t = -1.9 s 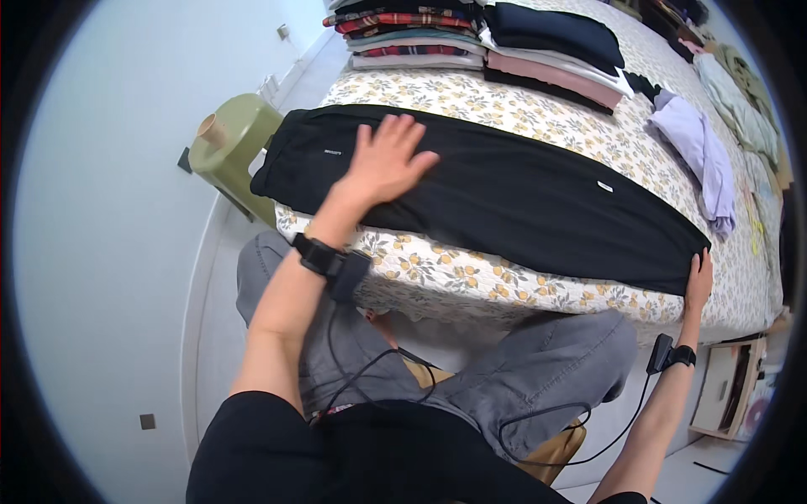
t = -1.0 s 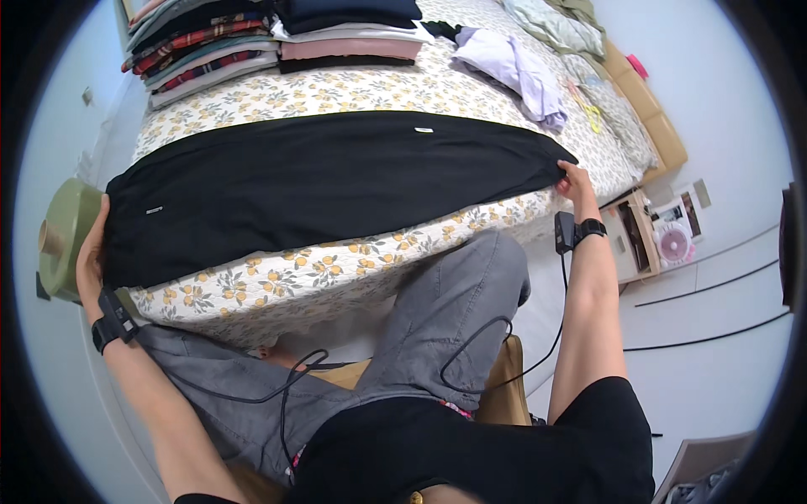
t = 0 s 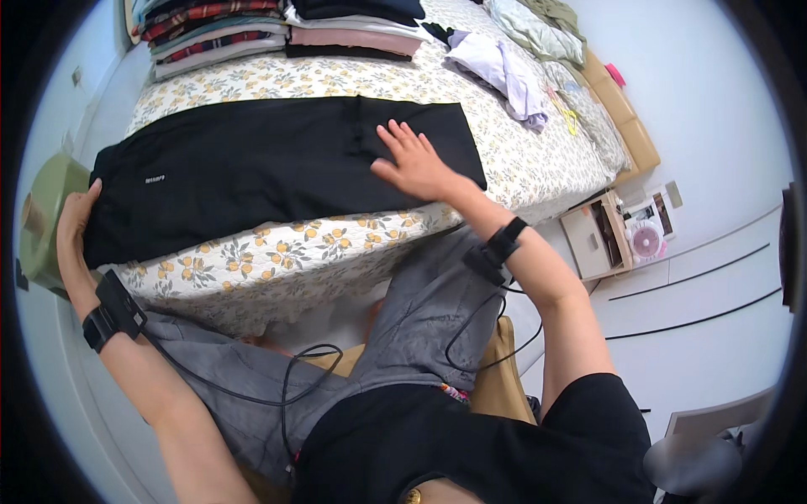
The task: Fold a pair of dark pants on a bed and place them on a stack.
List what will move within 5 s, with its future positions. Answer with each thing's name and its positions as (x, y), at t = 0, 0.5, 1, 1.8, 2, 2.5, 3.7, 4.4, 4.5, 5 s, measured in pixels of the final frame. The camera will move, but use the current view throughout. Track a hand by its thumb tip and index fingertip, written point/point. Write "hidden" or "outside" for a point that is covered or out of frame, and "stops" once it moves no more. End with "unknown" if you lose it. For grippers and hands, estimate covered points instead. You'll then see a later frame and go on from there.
black pants: (290, 160) (293, 159) (298, 160) (266, 168) (281, 162) (336, 158) (299, 151) (291, 155) stops
left hand: (96, 180)/(98, 209) (101, 181)/(99, 211) (97, 185)/(95, 214) (92, 177)/(90, 200) (124, 95)/(108, 114) (260, 131)/(257, 110) (243, 218)/(224, 247) (238, 235)/(212, 275) (239, 241)/(214, 278) (246, 260)/(223, 283)
right hand: (384, 158)/(387, 125) (403, 135)/(398, 113) (350, 147)/(358, 109) (339, 157)/(345, 123) (337, 156)/(344, 121) (337, 157)/(345, 122) (229, 88)/(243, 89) (215, 102)/(234, 100) (217, 103)/(237, 99) (214, 84)/(228, 82)

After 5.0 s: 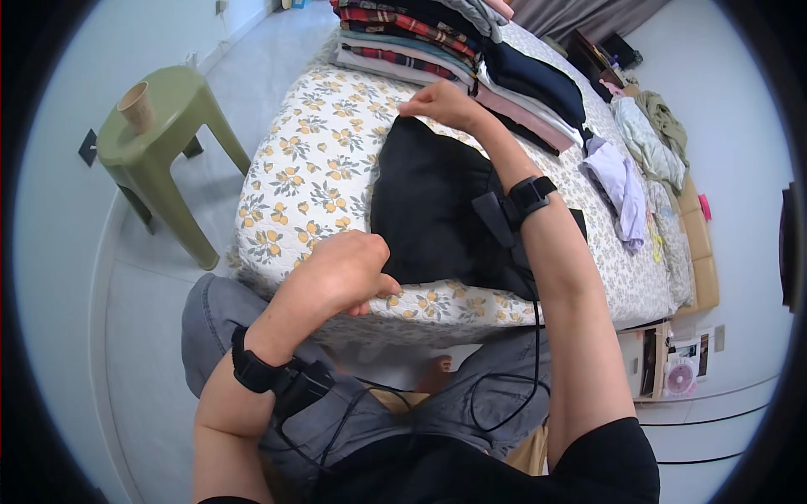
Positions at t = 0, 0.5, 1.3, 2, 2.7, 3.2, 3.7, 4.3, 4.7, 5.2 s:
black pants: (464, 212) (455, 214) (455, 212) (486, 221) (492, 242) (490, 222) (499, 226) (452, 207) (443, 202) (436, 200)
left hand: (396, 288)/(363, 299) (394, 285)/(363, 293) (394, 286)/(364, 293) (460, 243)/(456, 224) (467, 278)/(488, 245) (466, 294)/(496, 259) (479, 279)/(502, 240) (374, 143)/(387, 158) (378, 168)/(357, 152) (497, 277)/(511, 265)
right hand: (403, 101)/(411, 103) (387, 140)/(396, 137) (389, 122)/(405, 128) (455, 130)/(450, 122) (441, 163)/(451, 136) (582, 219)/(588, 228) (587, 230)/(595, 227) (545, 173)/(545, 168) (495, 267)/(515, 233) (501, 167)/(490, 158)

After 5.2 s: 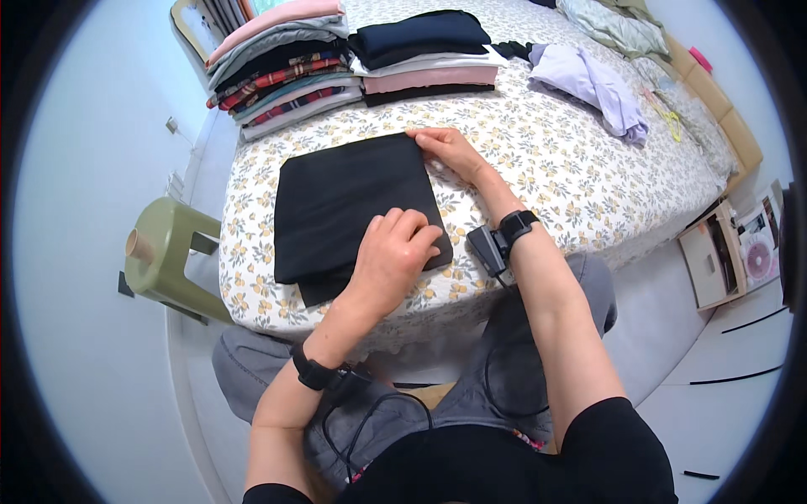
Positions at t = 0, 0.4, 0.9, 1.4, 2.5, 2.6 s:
left hand: (432, 252)/(436, 235) (432, 254)/(434, 249) (429, 239)/(434, 223) (434, 248)/(437, 245) (304, 275)/(299, 259) (300, 274)/(296, 260)
right hand: (419, 138)/(407, 136) (415, 145)/(409, 143) (410, 136)/(404, 138) (411, 135)/(406, 136) (314, 138)/(314, 134) (305, 146)/(305, 140)

